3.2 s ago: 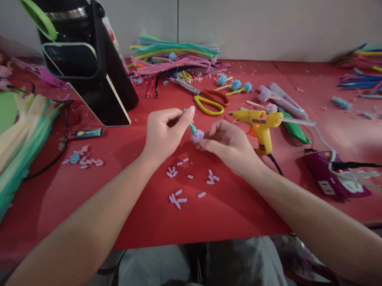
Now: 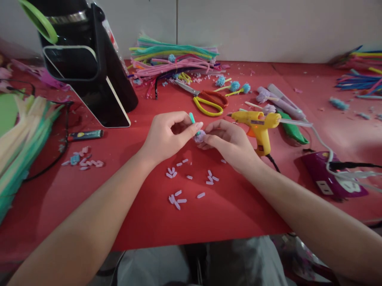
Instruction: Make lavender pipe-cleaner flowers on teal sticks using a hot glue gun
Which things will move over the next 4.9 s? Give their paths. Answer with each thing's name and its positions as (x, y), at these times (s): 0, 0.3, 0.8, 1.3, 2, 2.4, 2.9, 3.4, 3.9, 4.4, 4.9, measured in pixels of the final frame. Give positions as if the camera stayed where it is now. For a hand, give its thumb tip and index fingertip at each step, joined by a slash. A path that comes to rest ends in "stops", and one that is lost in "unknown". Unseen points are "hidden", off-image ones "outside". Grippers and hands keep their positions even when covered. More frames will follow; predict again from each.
lavender pipe-cleaner flower on teal stick: (198, 133) (197, 133) (198, 133) (198, 133) (197, 131) (197, 132) (198, 133) (182, 124) (187, 125) (176, 115) (181, 124)
yellow hot glue gun: (257, 125) (257, 125) (257, 125) (257, 125) (257, 125) (257, 125) (257, 125) (257, 125) (257, 125) (242, 111) (227, 127)
left hand: (163, 119)/(152, 130) (163, 119)/(151, 131) (165, 120)/(155, 130) (164, 120)/(158, 128) (165, 120)/(163, 119) (164, 121)/(162, 115) (163, 121)/(161, 115) (143, 111)/(146, 99) (142, 111)/(144, 98) (129, 99)/(129, 92) (138, 106)/(139, 97)
right hand: (159, 132)/(170, 128) (160, 131)/(169, 128) (162, 130)/(170, 127) (162, 129)/(171, 126) (161, 128)/(170, 126) (162, 129)/(171, 127) (161, 127)/(170, 126) (166, 134)/(179, 144) (215, 135)/(231, 141) (185, 114)/(182, 116) (170, 130)/(171, 137)

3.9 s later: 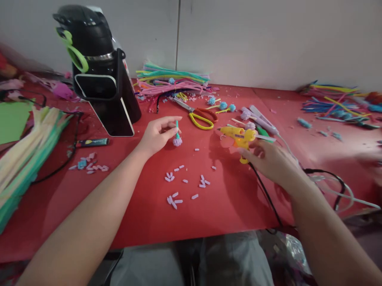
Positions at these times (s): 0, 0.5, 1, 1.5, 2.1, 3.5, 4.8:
lavender pipe-cleaner flower on teal stick: (177, 137) (169, 129) (172, 136) stops
yellow hot glue gun: (239, 137) (217, 128) (207, 140) (203, 144) (201, 144) (202, 145) (232, 141)
left hand: (141, 125)/(143, 114) (131, 114)/(130, 109) (138, 121)/(139, 113) (143, 123)/(142, 119) (142, 123)/(142, 119) (141, 121)/(140, 118) (140, 121)/(139, 117)
right hand: (200, 146)/(213, 151) (175, 129)/(173, 130) (164, 141)/(165, 146) (161, 146)/(156, 141) stops

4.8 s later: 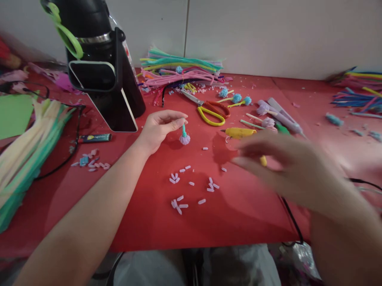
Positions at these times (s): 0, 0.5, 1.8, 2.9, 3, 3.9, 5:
lavender pipe-cleaner flower on teal stick: (184, 136) (183, 136) (197, 145) (203, 145) (203, 146) (203, 147) (206, 142)
left hand: (147, 116)/(146, 111) (147, 116)/(146, 112) (156, 120)/(154, 114) (164, 122)/(161, 117) stops

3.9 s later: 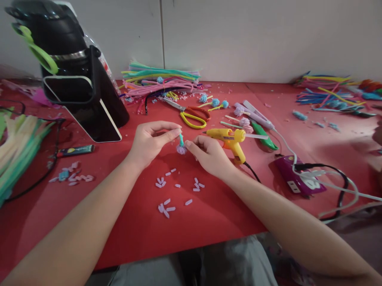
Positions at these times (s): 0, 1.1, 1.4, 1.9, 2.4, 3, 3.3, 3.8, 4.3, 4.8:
lavender pipe-cleaner flower on teal stick: (181, 146) (184, 142) (183, 143) (183, 143) (184, 145) (170, 135) stops
yellow hot glue gun: (230, 139) (230, 139) (230, 139) (230, 139) (230, 139) (230, 139) (230, 139) (205, 137) (199, 141) (200, 142)
left hand: (144, 126)/(141, 122) (144, 128)/(139, 124) (148, 132)/(142, 128) (149, 132)/(142, 130) (150, 134)/(143, 133) (133, 122)/(128, 115) (129, 123)/(129, 112) (130, 125)/(129, 114) stops
right hand: (146, 136)/(155, 147) (153, 136)/(152, 137) (150, 137)/(151, 138) (149, 139)/(151, 140) (147, 140)/(150, 142) (158, 152)/(164, 161) (194, 158)/(216, 166) (161, 143)/(162, 143) (157, 146)/(155, 145) (157, 147)/(155, 145)

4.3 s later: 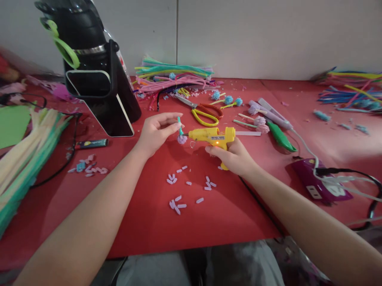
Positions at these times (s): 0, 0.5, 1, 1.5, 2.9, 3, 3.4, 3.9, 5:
lavender pipe-cleaner flower on teal stick: (181, 135) (182, 135) (180, 132) (181, 133) (183, 133) (183, 134) (187, 137) (191, 141) (193, 143)
yellow hot glue gun: (215, 140) (216, 140) (217, 141) hidden (242, 136) stops
small lavender pipe-cleaner petal: (184, 168) (184, 168) (184, 168) (184, 168) (195, 152) (195, 151) (196, 141) (197, 142) (198, 146)
left hand: (144, 121)/(143, 110) (144, 120)/(143, 111) (141, 117)/(139, 109) (142, 117)/(140, 109) (143, 119)/(141, 110) (143, 119)/(141, 111) (148, 122)/(146, 114) (154, 126)/(151, 119) (156, 128)/(151, 123)

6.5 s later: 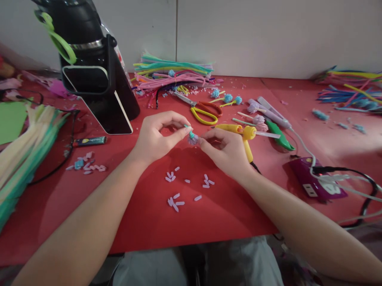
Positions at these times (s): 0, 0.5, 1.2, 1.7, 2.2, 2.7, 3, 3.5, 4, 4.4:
lavender pipe-cleaner flower on teal stick: (192, 137) (192, 139) (191, 141) (191, 136) (194, 137) (194, 138) (194, 139) (181, 129) (176, 133) (177, 133)
yellow hot glue gun: (239, 134) (239, 134) (239, 134) (239, 134) (239, 134) (239, 134) (239, 134) (239, 134) (239, 134) (226, 131)
left hand: (153, 123)/(150, 123) (151, 124)/(149, 122) (153, 125)/(148, 123) (151, 122)/(145, 119) (152, 122)/(146, 120) (153, 124)/(149, 122) (153, 125)/(149, 122) (140, 116)/(139, 110) (137, 117)/(135, 110) (137, 117)/(138, 113)
right hand: (160, 135)/(161, 138) (162, 134)/(162, 137) (164, 138)/(162, 140) (161, 134)/(163, 138) (160, 132)/(160, 131) (158, 134)/(159, 133) (159, 134)/(159, 135) (164, 139)/(163, 145) (200, 161)/(213, 169) (178, 133)/(180, 133)

